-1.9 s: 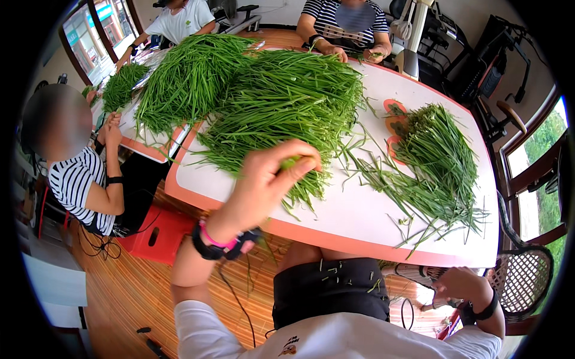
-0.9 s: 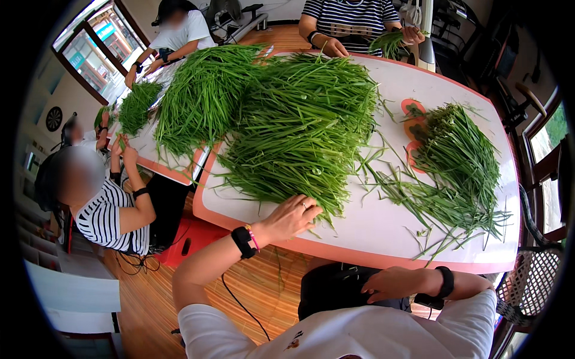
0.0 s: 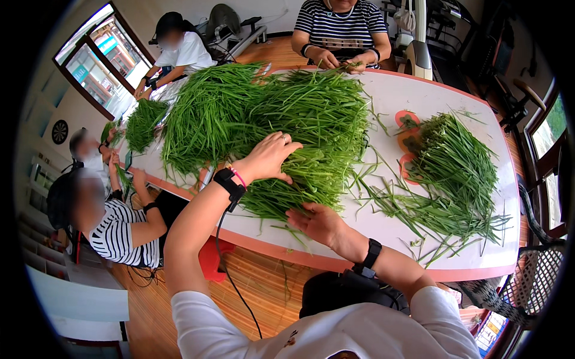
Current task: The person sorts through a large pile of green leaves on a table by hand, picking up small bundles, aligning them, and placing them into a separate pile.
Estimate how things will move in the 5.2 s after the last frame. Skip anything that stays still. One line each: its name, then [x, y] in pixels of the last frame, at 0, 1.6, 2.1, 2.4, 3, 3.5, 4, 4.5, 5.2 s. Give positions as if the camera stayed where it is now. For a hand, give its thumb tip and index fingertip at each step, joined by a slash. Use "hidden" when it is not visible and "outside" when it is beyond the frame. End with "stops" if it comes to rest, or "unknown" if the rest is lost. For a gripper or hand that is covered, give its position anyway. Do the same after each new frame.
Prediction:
large bundle of green chives: [296, 168] [282, 104] [334, 101] [394, 87] [509, 90] [456, 128] [446, 135] hidden hidden
left hand: [287, 186]/[299, 144] [280, 104]/[267, 74] [340, 112]/[326, 77] [413, 101]/[392, 47] [513, 97]/[500, 65] [438, 148]/[432, 127] [334, 207]/[335, 183] [278, 203]/[279, 190] [266, 246]/[265, 233]
right hand: [305, 206]/[300, 204] [316, 170]/[318, 140] [329, 82]/[319, 64] [397, 54]/[394, 37] [502, 70]/[501, 54] [457, 122]/[456, 99] [460, 125]/[458, 115] [354, 111]/[351, 92] [319, 143]/[308, 96]

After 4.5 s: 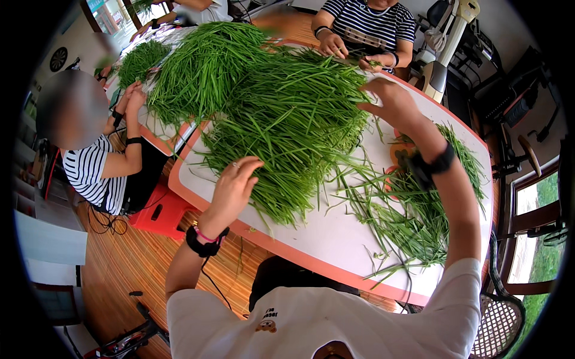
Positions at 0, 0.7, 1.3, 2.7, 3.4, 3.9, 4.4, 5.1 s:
large bundle of green chives: hidden [302, 91] [302, 85] [266, 88] [390, 85] [432, 221] [416, 231] [416, 231]
left hand: [255, 177]/[261, 164] [232, 219]/[235, 206] [257, 151]/[267, 145] [304, 95]/[298, 101] [431, 121]/[427, 92] [446, 229]/[460, 217] [446, 221]/[456, 206] [397, 244]/[419, 227]
right hand: [362, 107]/[365, 88] [315, 126]/[319, 76] [324, 104]/[326, 66] [289, 139]/[305, 103] [407, 108]/[415, 97] [440, 223]/[440, 214] [414, 257]/[419, 251] [451, 190]/[444, 178]

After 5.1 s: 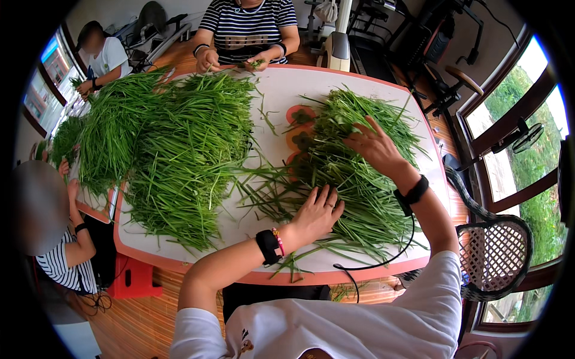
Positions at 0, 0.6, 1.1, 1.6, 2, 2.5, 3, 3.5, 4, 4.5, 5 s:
handful of loose chive leaves: [268, 190] [268, 190] [268, 190] [270, 204] [270, 210] [359, 128] hidden hidden hidden hidden hidden
left hand: [329, 227]/[343, 202] [298, 186]/[310, 176] [256, 172]/[267, 164] [237, 181]/[241, 182] [230, 200]/[239, 192] [190, 212]/[199, 203] [247, 230]/[261, 220] [247, 232]/[259, 218] [244, 250]/[253, 238] [229, 255]/[235, 248] [216, 276]/[219, 269]
right hand: [363, 150]/[348, 142] [380, 164]/[378, 151] [366, 173]/[367, 153] [270, 213]/[271, 171] [282, 216]/[277, 206] [383, 130]/[371, 116] [301, 263]/[285, 242] [302, 263]/[303, 258] [400, 274]/[403, 268] [310, 261]/[299, 258] [355, 293]/[357, 287]

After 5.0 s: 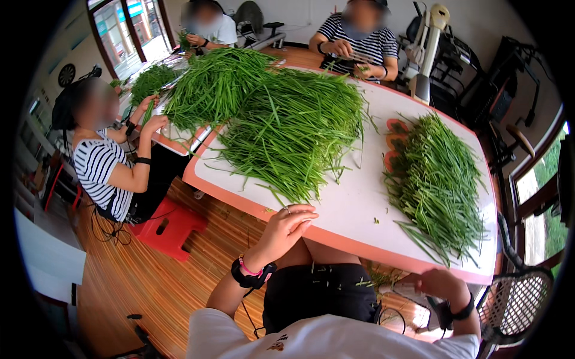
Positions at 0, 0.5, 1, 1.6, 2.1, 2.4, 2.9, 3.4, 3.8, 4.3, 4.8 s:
thin bunch of chive stalks: hidden hidden hidden [390, 181] [367, 186] [373, 190] [377, 196] [380, 187] [377, 191] [375, 200] [382, 197]
left hand: [310, 222]/[317, 215] [388, 147]/[394, 170] [391, 157]/[397, 164] [388, 172]/[392, 171] [370, 155]/[375, 161] [382, 162]/[385, 172] [401, 197]/[401, 192] [394, 171]/[396, 178] [395, 175]/[400, 183] [402, 194]/[404, 191] [400, 198]/[396, 200]
right hand: [415, 288]/[417, 283] [406, 230]/[410, 222] [408, 226]/[410, 223] [391, 187]/[392, 186] [420, 183]/[422, 179] [421, 187]/[423, 183] [404, 192]/[407, 186] [416, 186]/[421, 186] [421, 183]/[425, 183] [406, 193]/[407, 189] [404, 198]/[406, 194]

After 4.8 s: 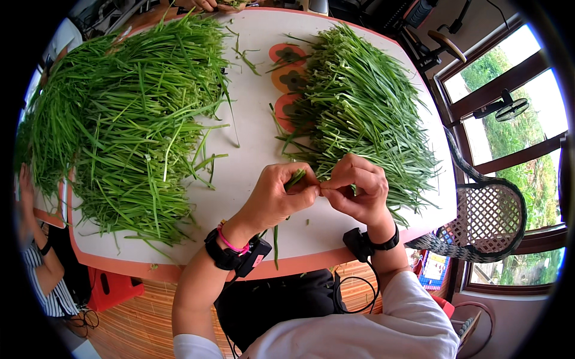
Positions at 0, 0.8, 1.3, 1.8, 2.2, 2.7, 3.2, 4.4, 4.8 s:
thin bunch of chive stalks: [286, 199] [257, 186] [270, 188] [284, 188] [275, 189] [258, 173] [263, 186] [268, 198] [267, 181]
left hand: [317, 192]/[311, 193] [260, 128]/[272, 126] [279, 128]/[295, 130] [298, 140]/[321, 138] [301, 145]/[304, 159] [257, 117]/[266, 121] [280, 133]/[293, 134] [303, 167]/[302, 179] [274, 126]/[278, 139]
right hand: [324, 188]/[327, 184] [362, 279]/[359, 276] [349, 175]/[348, 170] [323, 143]/[326, 139] [308, 149]/[311, 145] [355, 273]/[350, 270] [328, 192]/[329, 185] [312, 173]/[317, 171] [332, 274]/[334, 274]

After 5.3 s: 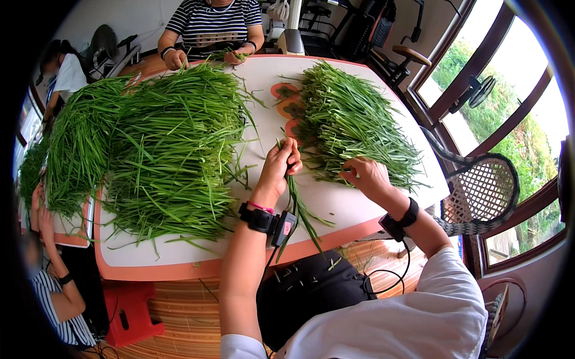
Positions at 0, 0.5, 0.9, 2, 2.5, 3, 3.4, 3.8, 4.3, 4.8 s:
thin bunch of chive stalks: [291, 182] [296, 187] [297, 187] [299, 189] [290, 187] [300, 186] [297, 180] [298, 185] [305, 189] [293, 169]
left hand: [290, 138]/[295, 149] [325, 160]/[326, 156] [326, 161]/[325, 162] [308, 146]/[315, 150] [310, 154]/[308, 159] [306, 155]/[311, 157] [292, 141]/[298, 147] [303, 147]/[311, 152] [311, 157]/[315, 161] [277, 136]/[285, 141]
right hand: [344, 173]/[350, 170] [329, 165]/[332, 161] [335, 153]/[335, 152] [331, 165]/[327, 157] [312, 150]/[313, 147] [316, 159]/[314, 155] [364, 241]/[360, 238] [352, 147]/[350, 146] [316, 155]/[315, 149] [354, 171]/[355, 168]

